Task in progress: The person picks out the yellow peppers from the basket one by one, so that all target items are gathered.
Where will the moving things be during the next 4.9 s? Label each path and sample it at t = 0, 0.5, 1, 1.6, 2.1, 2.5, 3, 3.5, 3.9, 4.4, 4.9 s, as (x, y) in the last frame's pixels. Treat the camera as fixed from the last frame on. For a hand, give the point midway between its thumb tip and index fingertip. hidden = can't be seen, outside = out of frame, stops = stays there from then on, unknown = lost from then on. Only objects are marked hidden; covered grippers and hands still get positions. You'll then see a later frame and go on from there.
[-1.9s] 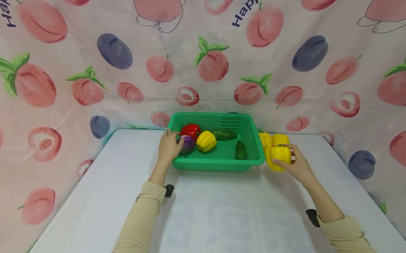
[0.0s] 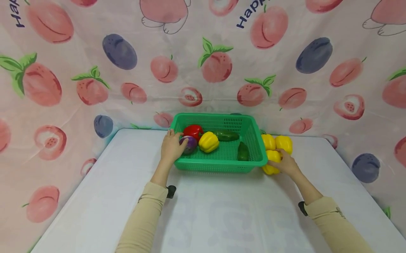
right hand: (272, 155) (272, 156) (272, 156) (272, 154) (274, 150) (276, 143) (272, 137) (260, 131) (254, 128) (243, 125) (233, 123)

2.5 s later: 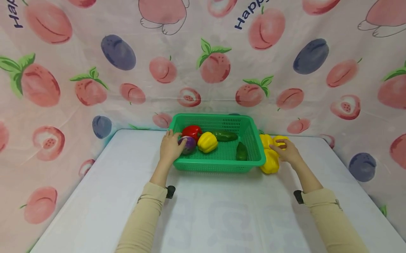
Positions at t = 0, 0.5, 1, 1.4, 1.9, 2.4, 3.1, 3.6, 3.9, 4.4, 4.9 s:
right hand: (274, 143) (270, 137) (258, 131) (252, 128) (241, 126) (232, 123) (218, 121) (211, 122) (209, 124) (207, 134) (207, 140)

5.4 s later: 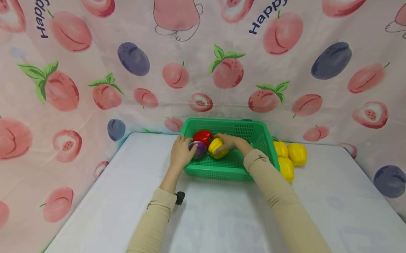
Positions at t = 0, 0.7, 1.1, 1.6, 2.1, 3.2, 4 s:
yellow bell pepper: (219, 148) (219, 146) (220, 146) (221, 145) (222, 142) (226, 145) (237, 148)
right hand: (215, 144) (216, 143) (216, 144) (217, 142) (219, 139) (225, 142) (237, 145)

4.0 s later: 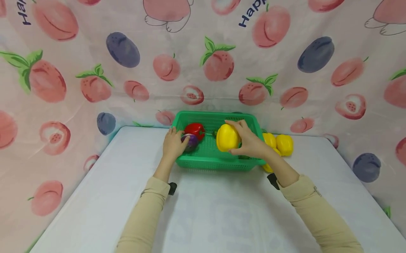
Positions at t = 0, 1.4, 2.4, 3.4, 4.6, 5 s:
yellow bell pepper: (228, 138) (257, 151) (274, 154) (288, 166) (296, 165) (294, 163)
right hand: (228, 136) (260, 151) (277, 154) (293, 166) (301, 165) (298, 162)

